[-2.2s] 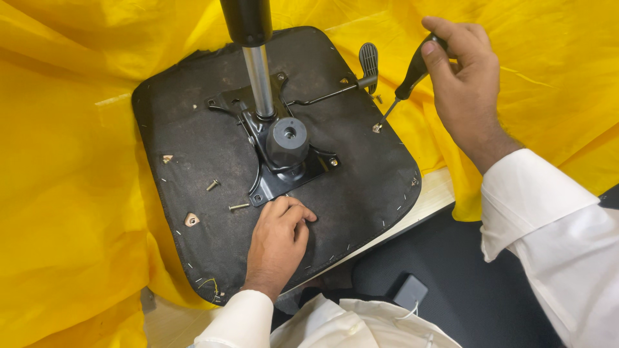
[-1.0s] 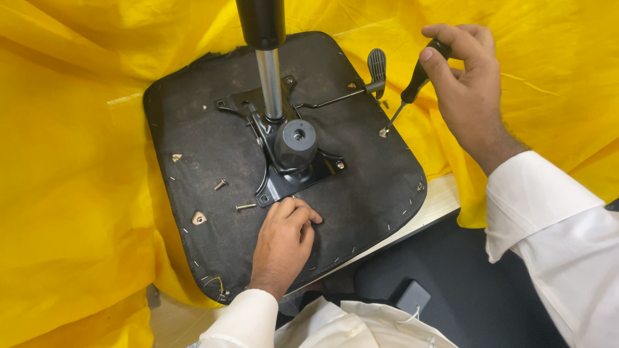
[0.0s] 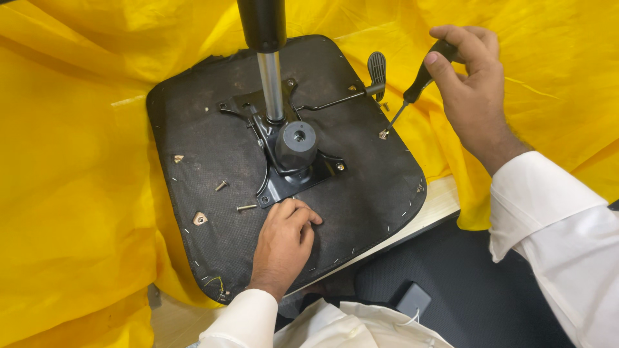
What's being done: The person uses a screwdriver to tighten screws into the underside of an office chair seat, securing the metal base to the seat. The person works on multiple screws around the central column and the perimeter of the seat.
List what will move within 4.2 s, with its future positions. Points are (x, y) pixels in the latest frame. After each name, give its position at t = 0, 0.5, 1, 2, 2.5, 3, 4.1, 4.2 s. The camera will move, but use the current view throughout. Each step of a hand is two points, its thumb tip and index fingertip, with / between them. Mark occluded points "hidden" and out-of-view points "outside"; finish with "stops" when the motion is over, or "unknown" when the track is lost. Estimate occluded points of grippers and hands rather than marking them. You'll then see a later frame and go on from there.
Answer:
right hand: (437, 61)/(435, 39) (437, 58)/(436, 38) (445, 58)/(440, 37) (439, 61)/(438, 34) (441, 56)/(439, 25) (447, 59)/(445, 31) stops

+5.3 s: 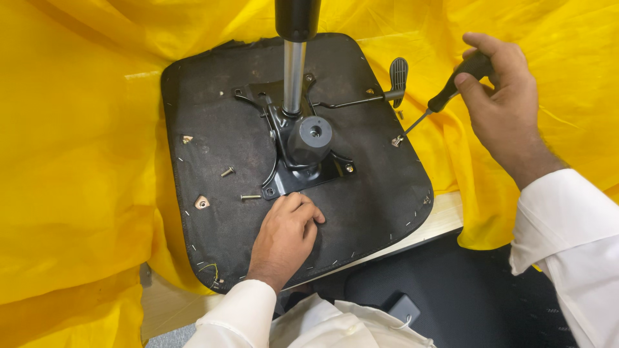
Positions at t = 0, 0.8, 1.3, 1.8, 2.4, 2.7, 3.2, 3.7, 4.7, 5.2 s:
black-handled screwdriver: (444, 97) (417, 135) (412, 125) (409, 130) (407, 130) (414, 127) (413, 128) (440, 172) (348, 214) (352, 220)
silver screw: (399, 139) (399, 139) (397, 139) (398, 138) (398, 137) (398, 138) (397, 138) (375, 154) (332, 226) (336, 230)
left hand: (312, 219)/(318, 222) (314, 219)/(318, 219) (314, 220)/(318, 220) (312, 222)/(314, 221) (313, 221)/(315, 222) (313, 220)/(315, 222) (313, 220)/(316, 222) (312, 220)/(316, 217) (312, 216)/(313, 207) (308, 214)/(311, 212)
right hand: (460, 80)/(468, 37) (397, 139)/(409, 137) (396, 137)/(404, 132) (395, 139)/(406, 136) (397, 142)/(400, 133) (398, 135)/(414, 136) (395, 136)/(410, 135) (380, 154)/(382, 153) (338, 226)/(318, 216) (341, 232)/(317, 212)

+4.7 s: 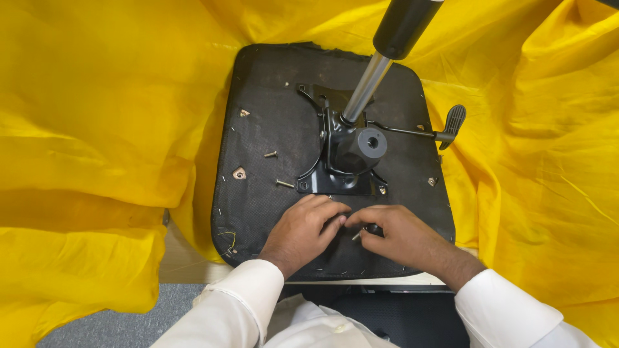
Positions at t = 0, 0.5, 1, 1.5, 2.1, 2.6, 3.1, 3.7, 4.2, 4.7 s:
black-handled screwdriver: (375, 230) (375, 237) (385, 217) (401, 249) (402, 246) (410, 257) (418, 270) (411, 237) (415, 232) (429, 167)
silver screw: (356, 236) (355, 242) (360, 217) (353, 220) (353, 201) (357, 185) (352, 191) (366, 196) (362, 186) (360, 193)
left hand: (342, 219)/(344, 212) (337, 217)/(340, 216) (338, 220)/(340, 216) (342, 226)/(341, 220) (339, 225)/(342, 221) (339, 224)/(342, 221) (341, 231)/(345, 223) (328, 244)/(337, 237) (234, 225)/(237, 207) (233, 228)/(240, 216)
right hand: (362, 238)/(346, 222) (361, 245)/(343, 219) (367, 220)/(359, 210) (355, 226)/(355, 220) (359, 210)/(358, 203) (357, 217)/(354, 190) (362, 219)/(356, 195) (374, 200)/(372, 200) (384, 196)/(378, 191) (452, 141)/(442, 144)

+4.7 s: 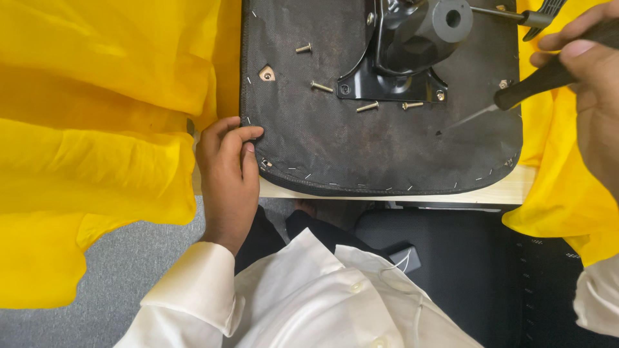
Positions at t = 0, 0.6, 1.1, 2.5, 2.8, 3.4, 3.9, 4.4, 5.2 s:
black-handled screwdriver: (522, 91) (523, 129) (504, 129) (507, 131) (502, 132) (502, 134) (502, 136) (482, 79) outside
silver screw: (322, 87) (322, 87) (322, 87) (223, 46) (243, 67) (253, 74) (250, 77) (248, 79) (234, 78)
left hand: (250, 146)/(258, 133) (313, 133)/(327, 121) (317, 138)/(329, 129) (243, 52)/(239, 38) (251, 70)/(247, 53) (260, 77)/(258, 59) (267, 74)/(266, 58) (279, 80)/(244, 53) (267, 75)/(260, 69)
right hand: (577, 52)/(559, 55) (539, 125)/(544, 118) (491, 119)/(511, 127) (511, 117)/(517, 126) (518, 113)/(522, 123) (508, 117)/(513, 124) (510, 121)/(516, 130) (522, 83)/(531, 50) outside

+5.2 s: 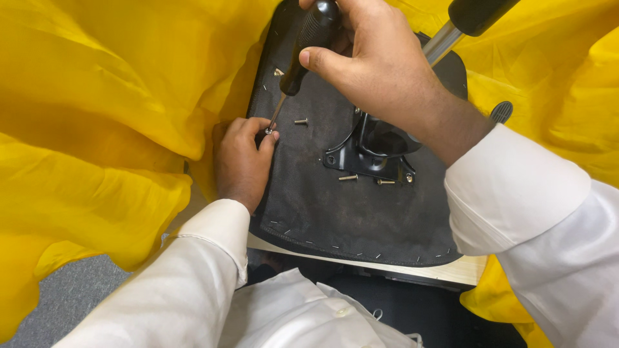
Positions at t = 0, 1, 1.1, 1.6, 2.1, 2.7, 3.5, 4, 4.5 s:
black-handled screwdriver: (298, 68) (276, 85) (274, 89) (273, 85) (276, 89) (274, 87) (272, 69) (272, 76) (278, 78)
right hand: (303, 58)/(302, 7) (271, 76)/(237, 9) (269, 75)/(239, 8) (260, 67)/(232, 13) (263, 77)/(240, 22) (269, 75)/(258, 16) (260, 75)/(233, 22) (265, 77)/(243, 25) (274, 80)/(259, 31)

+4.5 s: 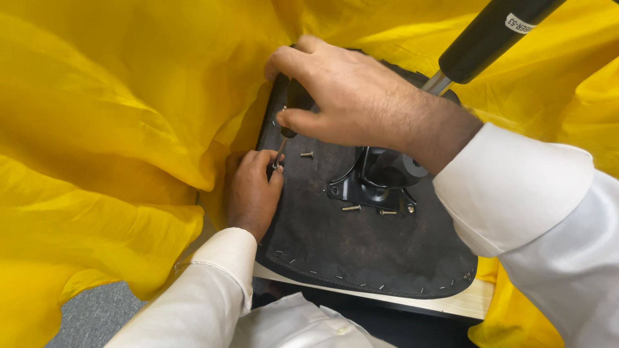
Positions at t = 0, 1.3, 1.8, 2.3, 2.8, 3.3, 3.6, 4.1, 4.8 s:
black-handled screwdriver: (291, 116) (286, 127) (294, 120) (296, 124) (293, 127) (290, 134) (290, 140) stops
right hand: (288, 118)/(277, 77) (281, 118)/(267, 71) (290, 118)/(271, 82) (301, 122)/(271, 83) (289, 117)/(276, 72) (285, 124)/(274, 73) (286, 126)/(272, 63) (289, 120)/(275, 70) (280, 125)/(264, 69)

